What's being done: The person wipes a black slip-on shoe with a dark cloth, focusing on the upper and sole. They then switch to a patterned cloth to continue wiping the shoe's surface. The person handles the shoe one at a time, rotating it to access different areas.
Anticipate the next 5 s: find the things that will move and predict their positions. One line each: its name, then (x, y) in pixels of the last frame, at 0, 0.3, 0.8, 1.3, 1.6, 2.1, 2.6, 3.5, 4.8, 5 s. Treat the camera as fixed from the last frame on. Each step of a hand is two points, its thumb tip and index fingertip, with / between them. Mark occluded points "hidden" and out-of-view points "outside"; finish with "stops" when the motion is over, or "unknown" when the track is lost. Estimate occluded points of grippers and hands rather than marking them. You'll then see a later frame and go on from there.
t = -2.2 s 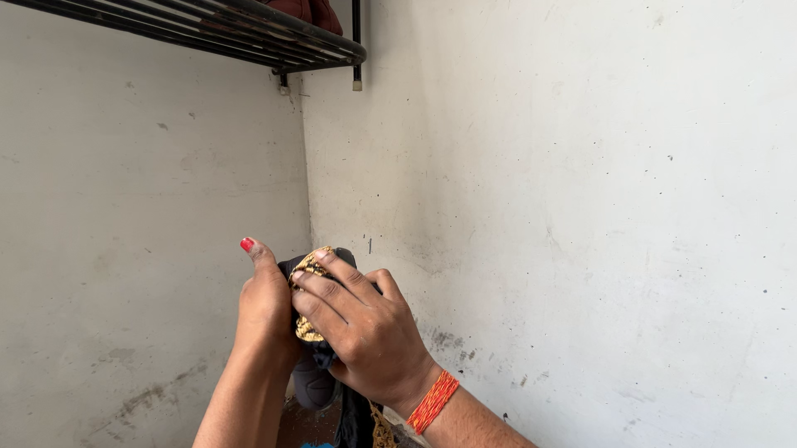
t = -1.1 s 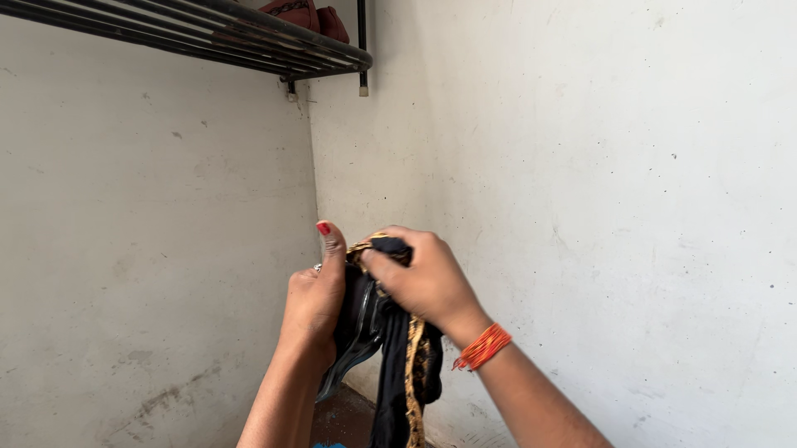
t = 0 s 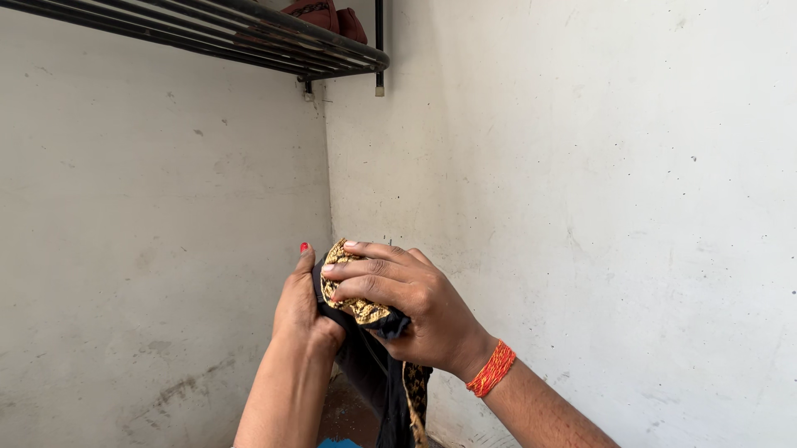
black slip-on shoe: (356, 348) (365, 348) (359, 333) (368, 351) (377, 354) (387, 348) (389, 299) (366, 351) (373, 357) (369, 358)
black cloth with gold patterned trim: (389, 324) (403, 304) (422, 327) (409, 302) (406, 304) (416, 289) (433, 322) (406, 310) (423, 336) (417, 341)
left hand: (303, 244)/(339, 245) (320, 237)/(349, 245) (348, 232)/(369, 263) (313, 242)/(347, 244) (301, 260)/(333, 254) (329, 242)/(354, 241) (356, 217)/(377, 244) (303, 256)/(336, 248) (331, 259)/(357, 259) (316, 254)/(350, 253)
right hand: (347, 330)/(336, 300) (351, 289)/(343, 262) (384, 252)/(379, 258) (355, 303)/(352, 287) (362, 326)/(354, 307) (364, 267)/(356, 247) (410, 231)/(397, 246) (357, 311)/(348, 297) (365, 270)/(365, 256) (355, 301)/(347, 282)

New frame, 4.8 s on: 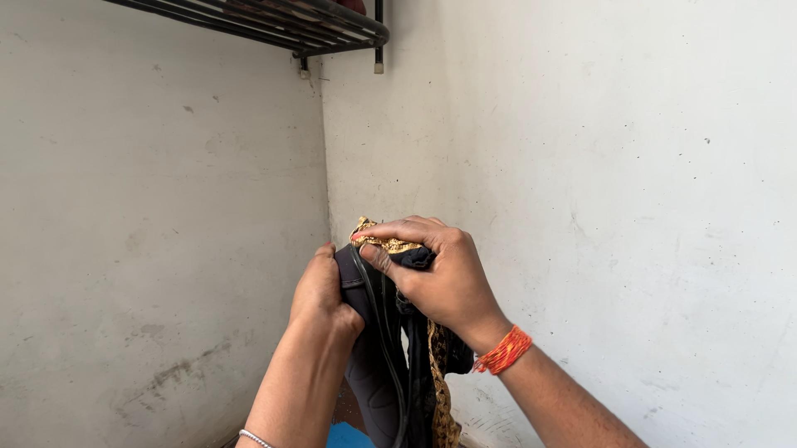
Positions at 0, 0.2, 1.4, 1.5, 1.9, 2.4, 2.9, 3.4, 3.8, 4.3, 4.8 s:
black slip-on shoe: (371, 346) (367, 347) (384, 284) (385, 287) (373, 292) (356, 291) (364, 301) (348, 297) (317, 288) (321, 288) (339, 294)
black cloth with gold patterned trim: (423, 326) (417, 331) (441, 329) (443, 330) (440, 327) (426, 345) (422, 359) (387, 338) (373, 330) (415, 352) (387, 319)
left hand: (327, 246)/(355, 246) (312, 241)/(347, 239) (365, 210)/(383, 245) (367, 210)/(378, 246) (343, 222)/(355, 258) (319, 220)/(337, 235) (319, 246)/(337, 253) (310, 252)/(329, 253) (274, 261)/(293, 253) (238, 254)/(246, 244) (295, 240)/(316, 244)
right hand: (363, 258)/(363, 242) (352, 290)/(344, 269) (403, 238)/(402, 266) (400, 238)/(407, 268) (380, 240)/(370, 241) (389, 267)/(389, 295) (391, 272)/(379, 280) (360, 254)/(353, 232) (332, 297)/(319, 269) (391, 301)/(379, 288) (359, 256)/(346, 242)

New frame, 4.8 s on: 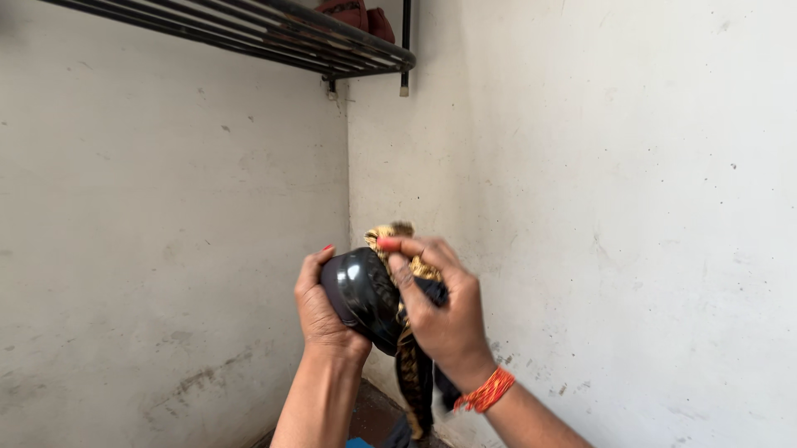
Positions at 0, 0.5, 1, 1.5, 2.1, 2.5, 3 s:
black slip-on shoe: (367, 299) (385, 300) (392, 296) (393, 302) (414, 308) (419, 305) (404, 294)
black cloth with gold patterned trim: (417, 324) (450, 326) (467, 329) (470, 333) (492, 339) (491, 339) (480, 341)
left hand: (327, 246)/(347, 250) (337, 228)/(349, 243) (327, 230)/(336, 242) (332, 238)/(350, 246) (373, 283)/(376, 287) (378, 278)/(363, 292) (391, 305)/(374, 305)
right hand: (391, 262)/(380, 249) (432, 247)/(425, 239) (478, 267)/(468, 258) (479, 276)/(452, 289) (509, 263)/(501, 272) (512, 270)/(518, 277) (476, 284)/(483, 279)

